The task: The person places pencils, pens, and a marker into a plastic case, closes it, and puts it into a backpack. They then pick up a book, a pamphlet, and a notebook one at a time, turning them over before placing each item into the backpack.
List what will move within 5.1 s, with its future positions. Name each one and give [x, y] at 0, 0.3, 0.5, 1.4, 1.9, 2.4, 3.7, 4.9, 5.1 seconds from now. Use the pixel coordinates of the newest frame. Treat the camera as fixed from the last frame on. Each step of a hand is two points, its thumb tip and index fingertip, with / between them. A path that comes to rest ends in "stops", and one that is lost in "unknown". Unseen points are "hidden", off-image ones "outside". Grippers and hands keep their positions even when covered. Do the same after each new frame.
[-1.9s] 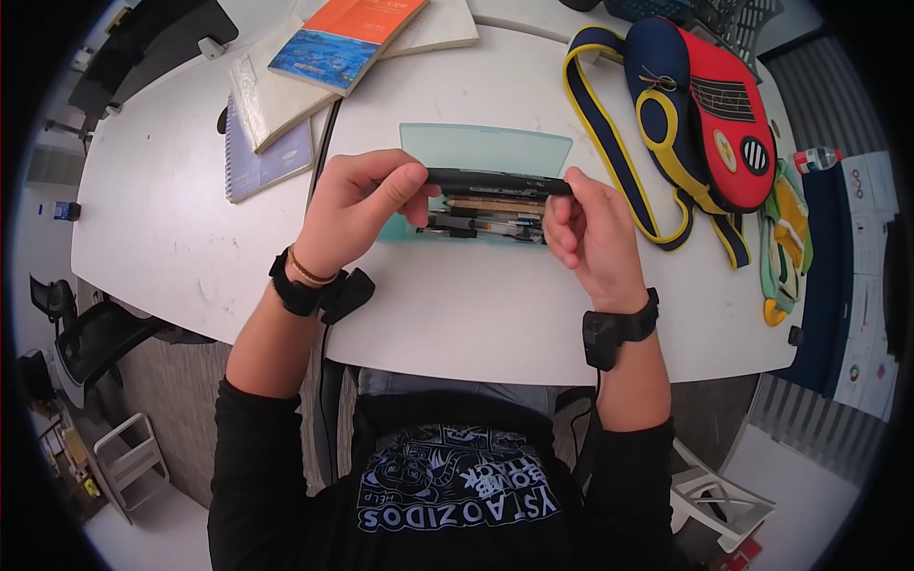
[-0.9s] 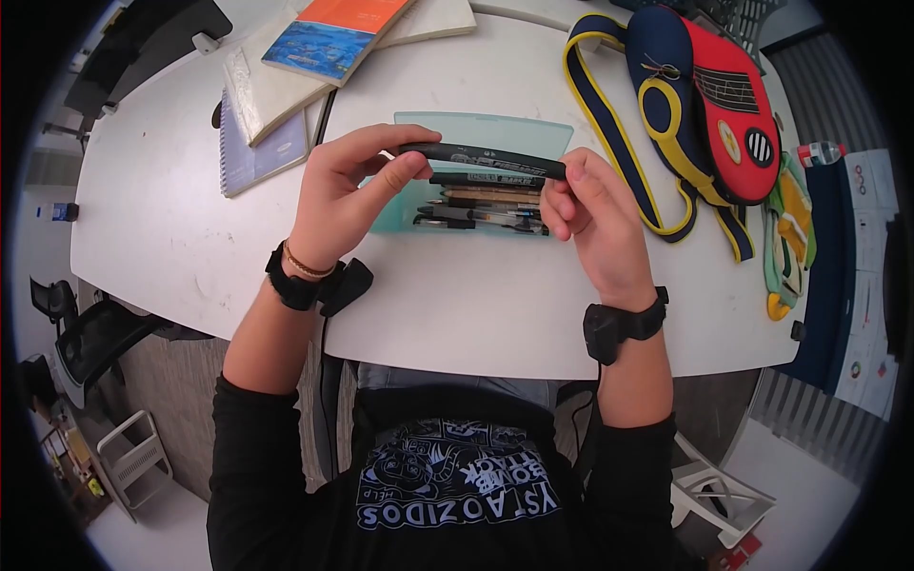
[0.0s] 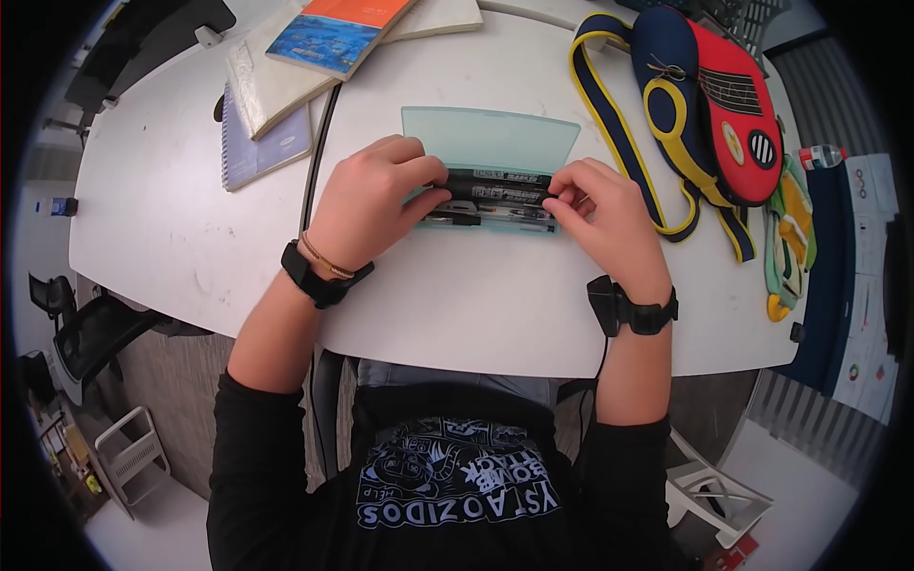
translucent teal pencil case: [474, 198] [474, 198] [474, 198] [466, 195] [468, 197] [472, 199] [475, 202] [498, 153] [538, 122]
left hand: [438, 195]/[431, 182] [437, 195]/[436, 179] [434, 201]/[440, 179] [388, 120]/[411, 124] [421, 192]/[421, 187] [420, 218]/[445, 177] [421, 232]/[451, 168] [410, 137]/[412, 98] [430, 125]/[467, 121]
right hand: [553, 205]/[561, 192] [558, 205]/[568, 190] [557, 206]/[566, 191] [580, 159]/[574, 137] [557, 193]/[563, 193] [517, 227]/[519, 198] [518, 235]/[520, 152] [544, 209]/[553, 154] [556, 192]/[578, 138]

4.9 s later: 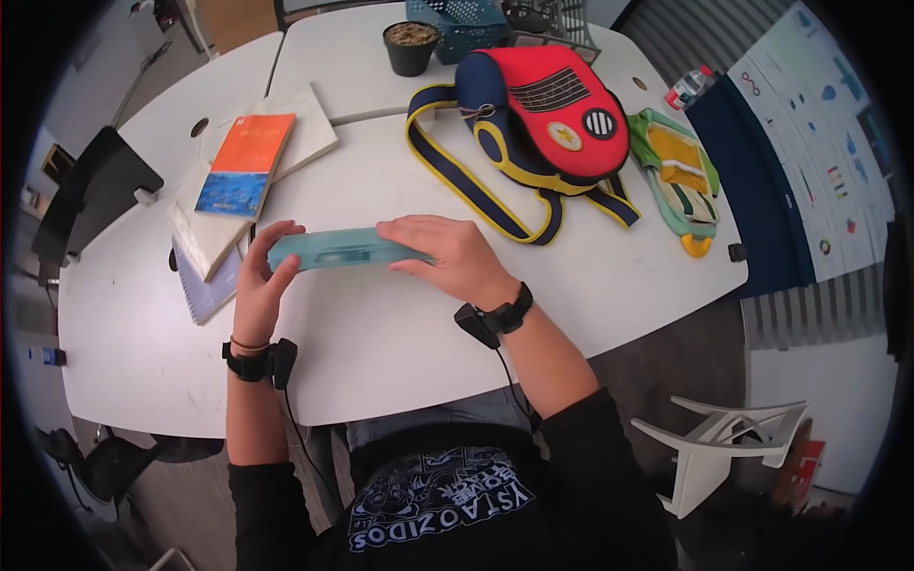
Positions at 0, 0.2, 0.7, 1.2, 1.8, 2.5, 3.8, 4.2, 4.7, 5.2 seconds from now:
translucent teal pencil case: [347, 248] [346, 225] [444, 213] [639, 293] [627, 138] [568, 110] hidden hidden hidden hidden
red and navy backpack: [543, 118] [543, 118] [543, 118] [543, 118] [551, 109] [533, 100] stops
orange and blue book: [246, 164] [246, 164] [246, 164] [246, 164] [246, 164] [246, 164] [246, 164] [250, 161] [249, 164] [342, 221]
left hand: [298, 256]/[295, 227] [303, 246]/[333, 231] [432, 235]/[451, 230] [580, 194]/[579, 196] [540, 65]/[568, 40] [547, 86]/[569, 54] [229, 337]/[217, 315] [220, 200]/[193, 185] [220, 181]/[214, 184] [306, 273]/[319, 231]
right hand: [397, 270]/[386, 232] [394, 257]/[389, 216] [520, 246]/[529, 214] [709, 274]/[686, 267] [673, 157]/[663, 158] [567, 110]/[557, 115] [520, 311]/[520, 308] [442, 292]/[442, 286] [401, 266]/[402, 266] [411, 195]/[376, 206]

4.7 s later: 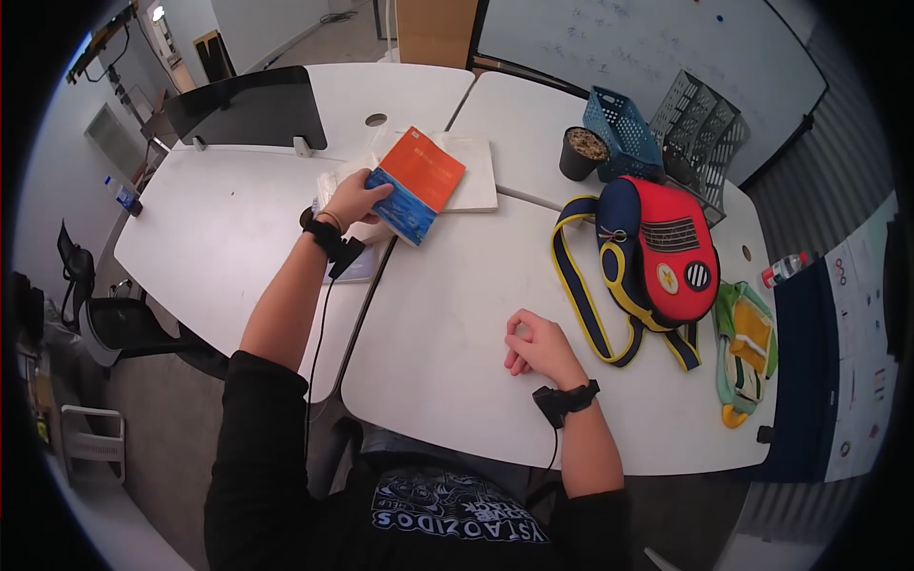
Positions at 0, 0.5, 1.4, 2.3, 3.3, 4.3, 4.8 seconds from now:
orange and blue book: [416, 184] [476, 278] [480, 306] stops
left hand: [393, 188]/[383, 185] [442, 308]/[462, 280] [442, 337]/[460, 314] [443, 343]/[460, 320] [445, 345]/[461, 323] [450, 327]/[462, 320] unknown
right hand: [510, 339]/[510, 339] [548, 292]/[513, 283] [523, 302]/[514, 290] stops

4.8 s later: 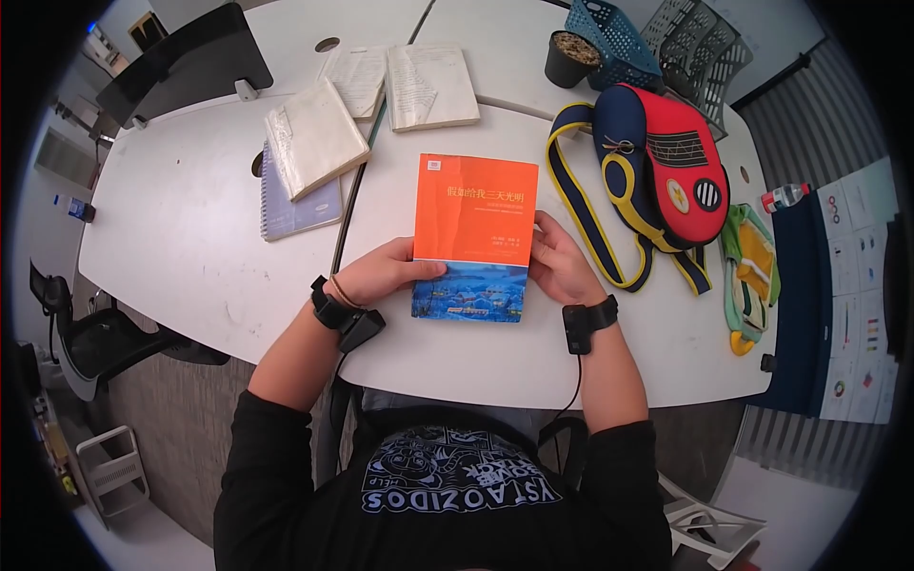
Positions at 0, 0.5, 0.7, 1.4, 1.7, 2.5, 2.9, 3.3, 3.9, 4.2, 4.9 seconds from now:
orange and blue book: [474, 237] [477, 242] [473, 259] [679, 243] [747, 246] [695, 192] [651, 171] [655, 169] hidden hidden hidden
worn white coverless book: [316, 137] [316, 137] [316, 137] [316, 137] [316, 137] [316, 137] [316, 137] [316, 137] [316, 137] [314, 133] [265, 115]
right hand: [527, 232]/[514, 213] [526, 243]/[513, 215] [528, 251]/[508, 225] [718, 265]/[702, 233] [737, 280]/[737, 267] [710, 209]/[704, 202] [641, 177]/[646, 160] [641, 184]/[642, 172] [644, 216]/[636, 206] [533, 242]/[530, 238] [518, 249]/[517, 242]

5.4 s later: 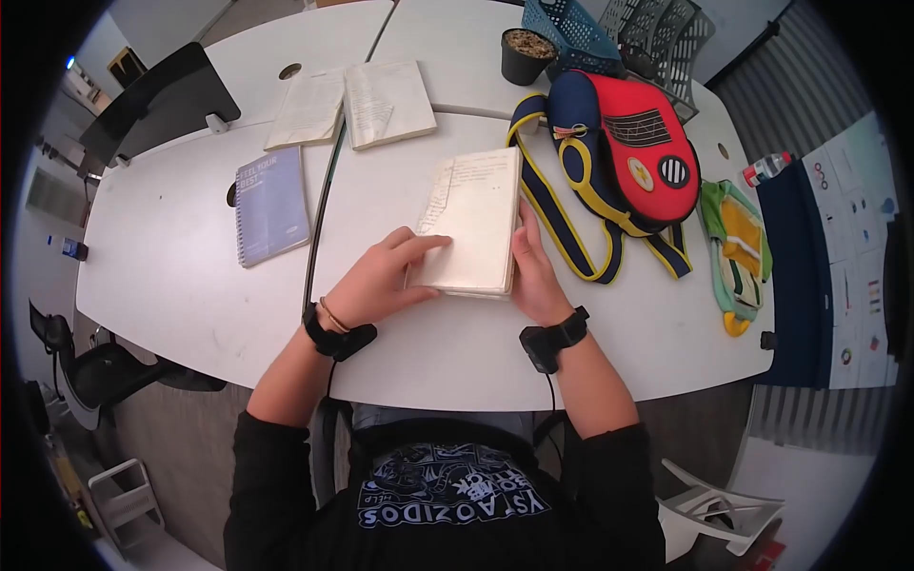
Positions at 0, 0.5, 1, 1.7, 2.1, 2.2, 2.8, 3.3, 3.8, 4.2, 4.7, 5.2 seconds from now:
worn white coverless book: [467, 223] [459, 225] [462, 229] [439, 248] [440, 248] [441, 247] [442, 247] [442, 248] [444, 254] stops
left hand: [426, 292]/[450, 241] [398, 279]/[408, 255] [410, 287]/[424, 250] [404, 257]/[400, 231] [403, 258]/[401, 233] [402, 260]/[402, 239] [404, 260]/[405, 245] [404, 262]/[404, 247] [408, 258]/[413, 237] stops
right hand: [520, 222]/[508, 196] [518, 218]/[505, 199] [506, 231]/[502, 211] [485, 247]/[475, 228] [494, 237]/[479, 227] [494, 237]/[480, 227] [493, 239]/[479, 232] [494, 241]/[478, 235] [498, 236]/[487, 226] [494, 243]/[486, 229] stops

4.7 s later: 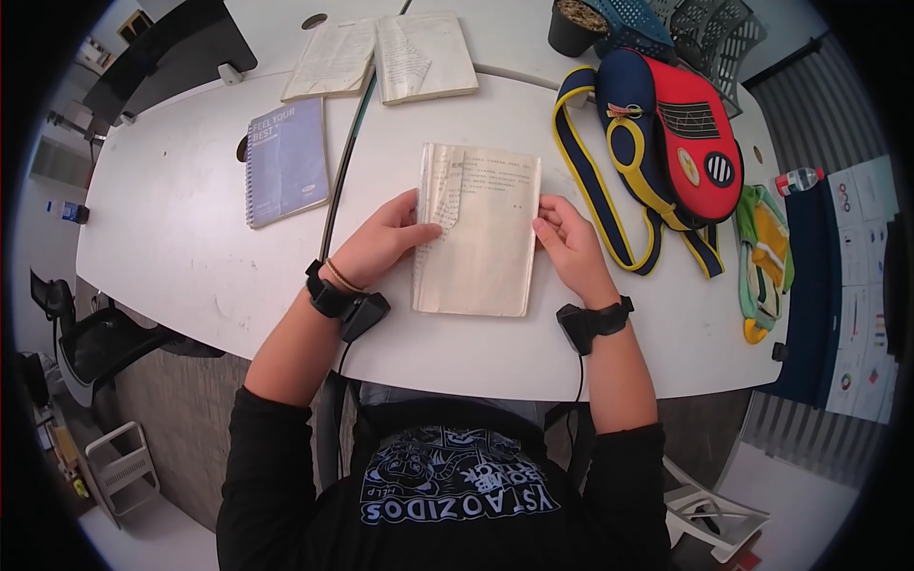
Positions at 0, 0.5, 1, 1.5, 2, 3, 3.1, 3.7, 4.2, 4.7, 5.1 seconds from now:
red and navy backpack: [671, 137] [671, 137] [671, 137] [671, 137] [671, 137] [691, 147] [693, 145] [720, 156] [724, 157] [721, 145] [705, 155]
worn white coverless book: [477, 228] [477, 229] [476, 228] [476, 276] [509, 296] [746, 200] [739, 198] [712, 192] [672, 140] hidden hidden
left hand: [436, 230]/[440, 209] [440, 226]/[445, 211] [438, 231]/[442, 205] [441, 254]/[459, 224] [454, 247]/[469, 236] [666, 215]/[686, 205] [681, 193]/[698, 177] [734, 126]/[736, 103] [731, 157]/[735, 122] [682, 172]/[690, 160] [408, 108]/[408, 90]
right hand: [536, 220]/[528, 205] [535, 221]/[528, 206] [535, 221]/[528, 207] [597, 191]/[564, 186] [591, 254]/[571, 231] [741, 254]/[746, 249] [743, 260]/[747, 252] [736, 231]/[733, 226] [670, 160]/[668, 149] [695, 164]/[695, 158] [633, 194]/[623, 197]

